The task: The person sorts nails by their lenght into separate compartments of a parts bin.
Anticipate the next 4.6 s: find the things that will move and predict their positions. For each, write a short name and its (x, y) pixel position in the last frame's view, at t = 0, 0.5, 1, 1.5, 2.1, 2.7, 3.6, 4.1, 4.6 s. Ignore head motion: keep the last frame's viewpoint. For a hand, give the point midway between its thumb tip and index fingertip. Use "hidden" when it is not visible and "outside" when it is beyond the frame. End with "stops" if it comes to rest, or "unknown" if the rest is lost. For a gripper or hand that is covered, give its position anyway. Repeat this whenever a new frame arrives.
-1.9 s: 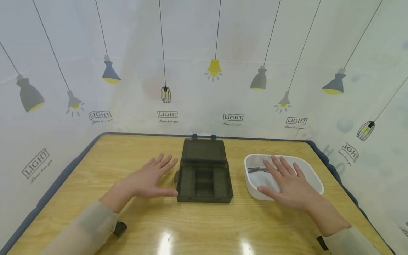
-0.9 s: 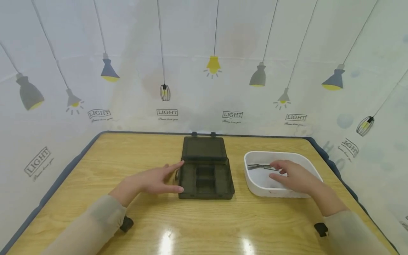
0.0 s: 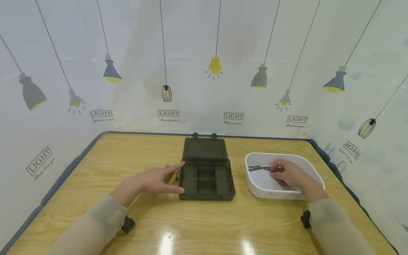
long dark nail: hidden hidden (268, 174) (269, 174) (266, 164) (245, 152) (205, 167) (195, 179) (194, 179)
right hand: (268, 173) (267, 171) (267, 172) (267, 172) (263, 164) (242, 154) (204, 163) (195, 168) (195, 169)

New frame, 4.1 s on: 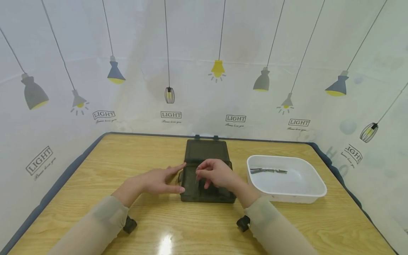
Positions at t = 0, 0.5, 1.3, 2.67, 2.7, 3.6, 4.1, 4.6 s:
long dark nail: (197, 181) (195, 181) (186, 189) stops
right hand: (197, 170) (197, 170) (221, 164) (257, 172) stops

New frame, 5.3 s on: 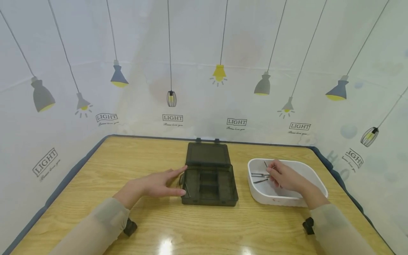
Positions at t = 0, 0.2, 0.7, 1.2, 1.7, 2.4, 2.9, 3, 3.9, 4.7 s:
long dark nail: (266, 166) (266, 164) (253, 156) (232, 154) (211, 163) (199, 174) (195, 181) (190, 190) stops
right hand: (264, 170) (264, 168) (251, 161) (231, 159) (212, 164) (199, 174) (199, 174) (200, 173) (251, 160) (262, 178)

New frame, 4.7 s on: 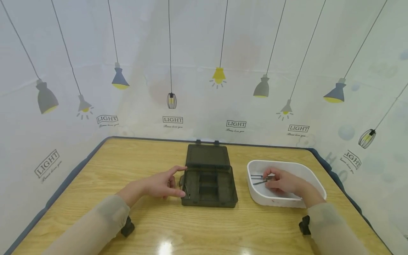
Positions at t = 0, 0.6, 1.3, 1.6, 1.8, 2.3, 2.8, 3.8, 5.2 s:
long dark nail: (259, 183) (259, 183) (259, 184) (259, 184) (259, 182) (259, 168) (253, 158) (212, 174) (199, 188)
right hand: (261, 180) (261, 181) (261, 182) (261, 181) (261, 180) (260, 170) (250, 162) (213, 168) (201, 173)

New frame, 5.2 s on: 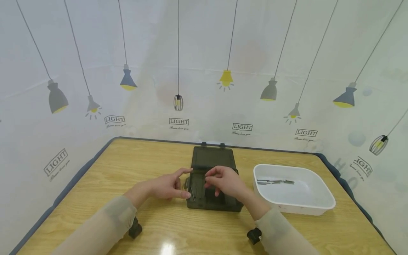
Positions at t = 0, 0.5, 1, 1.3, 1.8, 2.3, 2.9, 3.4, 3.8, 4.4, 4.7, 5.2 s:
long dark nail: hidden hidden hidden hidden hidden (262, 185) (261, 183) (269, 173) (263, 162) (240, 166) (222, 169) (207, 185)
right hand: (207, 176) (244, 163) (262, 179) (261, 181) (260, 182) (260, 182) (262, 181) (267, 173) (259, 163) (235, 166) (222, 171) (208, 178)

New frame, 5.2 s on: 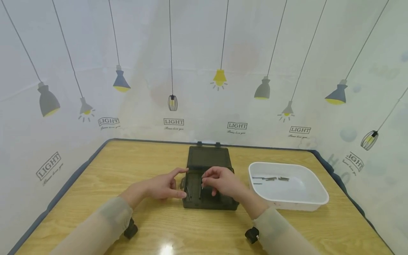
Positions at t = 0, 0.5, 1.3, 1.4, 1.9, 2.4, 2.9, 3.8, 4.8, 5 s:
dark nail: (258, 184) (258, 184) (258, 184) (258, 184) (258, 184) (258, 184) (257, 183) (256, 178) (260, 173) (262, 173)
right hand: (203, 177) (201, 179) (210, 176) (223, 172) (257, 173) (253, 182) (253, 182) (254, 182) (256, 173) (256, 170)

